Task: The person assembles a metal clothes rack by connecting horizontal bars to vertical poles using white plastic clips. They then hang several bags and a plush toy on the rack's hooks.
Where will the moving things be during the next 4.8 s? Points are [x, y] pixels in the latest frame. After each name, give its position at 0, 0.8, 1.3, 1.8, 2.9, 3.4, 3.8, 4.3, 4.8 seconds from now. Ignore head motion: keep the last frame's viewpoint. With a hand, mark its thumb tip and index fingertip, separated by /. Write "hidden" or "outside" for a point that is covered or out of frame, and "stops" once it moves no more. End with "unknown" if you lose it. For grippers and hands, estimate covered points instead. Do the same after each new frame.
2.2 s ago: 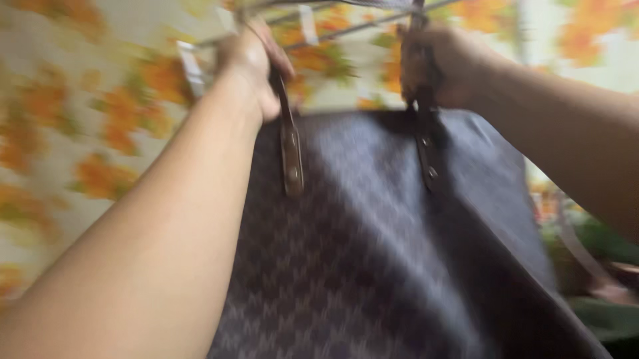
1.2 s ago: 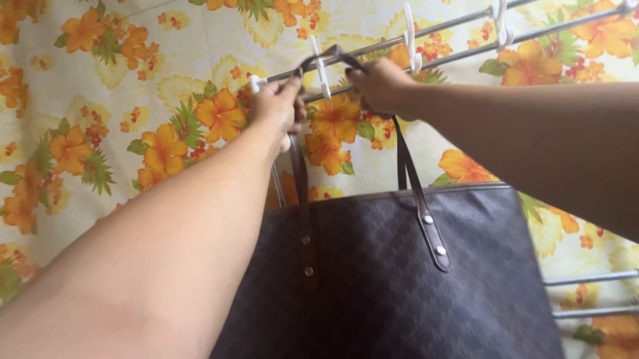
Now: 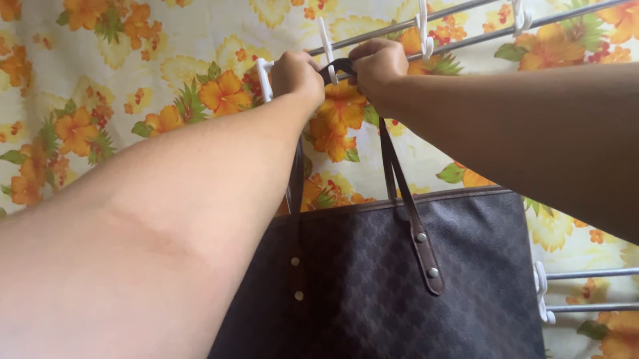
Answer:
dark brown patterned tote bag: [379, 284] outside stops
left hand: [308, 73]/[317, 72] [377, 195]/[370, 156] outside outside outside outside outside outside/[550, 50] [601, 38]/[580, 78]
right hand: [356, 64]/[349, 57] [379, 182]/[383, 130] outside outside unknown

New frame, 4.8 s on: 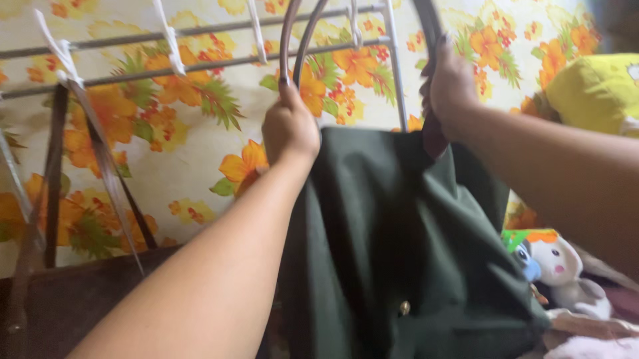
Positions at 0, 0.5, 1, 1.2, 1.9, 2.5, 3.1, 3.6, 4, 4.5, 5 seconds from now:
dark green tote bag: [399, 254] [398, 273] [402, 266] [403, 269] [364, 278] stops
pink plush bunny-face bag with blue bow: outside outside outside outside outside outside outside outside outside [390, 198] [279, 113]
fluffy pink drawstring bag with pom-pom: [594, 349] [594, 349] [594, 349] [594, 349] [594, 349] [594, 349] outside outside outside outside hidden
left hand: [287, 80]/[302, 108] [300, 132]/[302, 158] [324, 157]/[324, 177] [326, 158]/[303, 151] [483, 258]/[492, 222] [627, 311]/[581, 323] outside outside [581, 302]/[550, 297] [307, 160]/[294, 162] [190, 100]/[169, 68]
right hand: [448, 35]/[427, 71] [424, 112]/[413, 137] [434, 119]/[430, 96] [432, 163]/[442, 148] [463, 222]/[463, 195] outside outside outside outside [389, 117]/[373, 108] [264, 26]/[253, 13]

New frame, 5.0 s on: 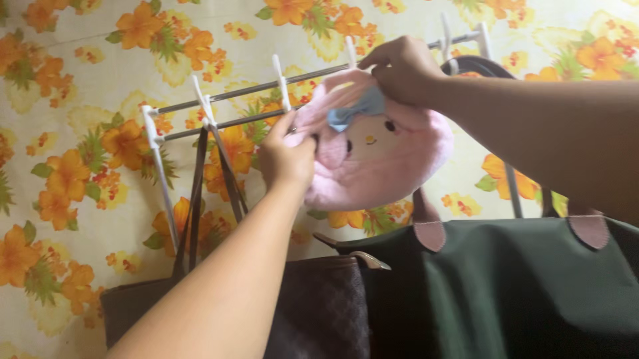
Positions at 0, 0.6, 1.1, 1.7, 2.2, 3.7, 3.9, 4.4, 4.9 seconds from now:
pink plush bunny-face bag with blue bow: [371, 145] [386, 176] [372, 198] stops
left hand: [310, 137]/[295, 112] [325, 174]/[320, 145] [507, 285]/[483, 224] outside outside outside outside outside outside
right hand: [373, 71]/[363, 62] [374, 111]/[399, 116] [455, 185]/[459, 158] outside outside outside outside outside outside

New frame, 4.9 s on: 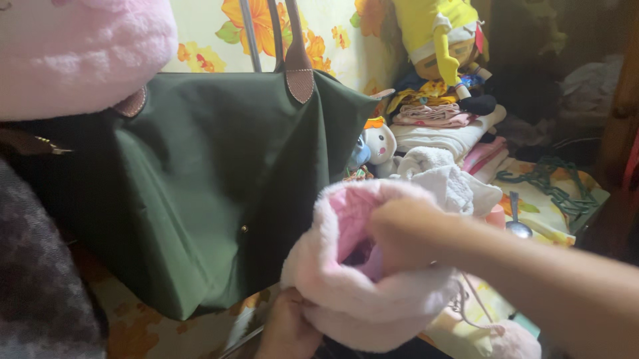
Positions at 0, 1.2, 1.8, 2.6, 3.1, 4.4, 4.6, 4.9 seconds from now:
fluffy pink drawstring bag with pom-pom: [364, 274] [351, 290] [331, 297] [345, 290] [361, 264] [364, 261] [366, 265] [364, 200]
white towel: [444, 182] [444, 182] [444, 182] [444, 182] [444, 182] [431, 180] [426, 165] hidden
small printed white packet: hidden hidden hidden hidden [485, 250] [470, 256] stops
left hand: [311, 289]/[325, 263] [309, 287]/[323, 267] [278, 281]/[302, 269] [325, 286]/[314, 253] [322, 232]/[320, 216] [293, 239]/[308, 223] [295, 234]/[320, 215] [278, 212]/[304, 189]
right hand: [370, 284]/[360, 271] [364, 268]/[354, 267] [333, 322]/[323, 317] [345, 283]/[329, 265] [475, 238]/[473, 231] [419, 184]/[402, 159] [441, 200]/[459, 201] [436, 240]/[452, 246]

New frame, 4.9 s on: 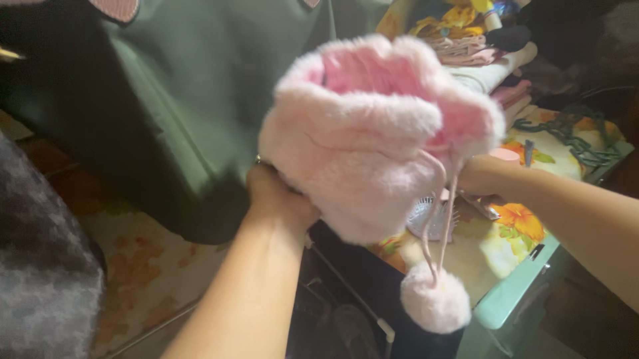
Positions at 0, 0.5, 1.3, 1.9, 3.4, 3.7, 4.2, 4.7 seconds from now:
fluffy pink drawstring bag with pom-pom: [369, 140] [376, 144] [385, 119] [381, 145] [167, 251] [133, 241] [92, 204] outside
left hand: [274, 149]/[303, 125] [276, 146]/[301, 119] [302, 120]/[324, 84] [300, 156]/[326, 121] outside unknown
right hand: [442, 188]/[457, 194] [444, 132]/[453, 134] [445, 169]/[452, 168] outside unknown

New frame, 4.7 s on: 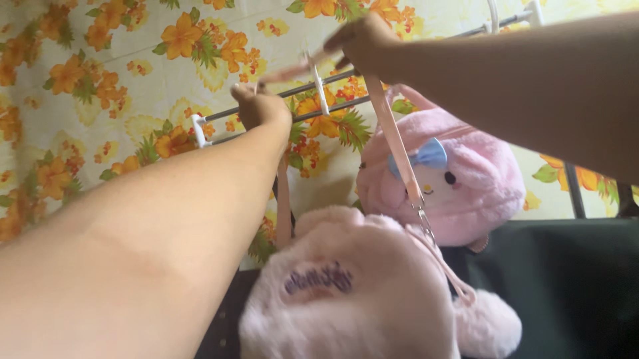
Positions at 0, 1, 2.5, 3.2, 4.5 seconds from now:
fluffy pink drawstring bag with pom-pom: [349, 294] [364, 336] outside stops
beige cap with brown strap: hidden hidden outside outside [528, 31]
left hand: [259, 83]/[253, 90] [316, 144]/[309, 136] outside outside [467, 4]/[453, 18]
right hand: [344, 51]/[328, 46] [343, 140]/[326, 106] outside outside outside

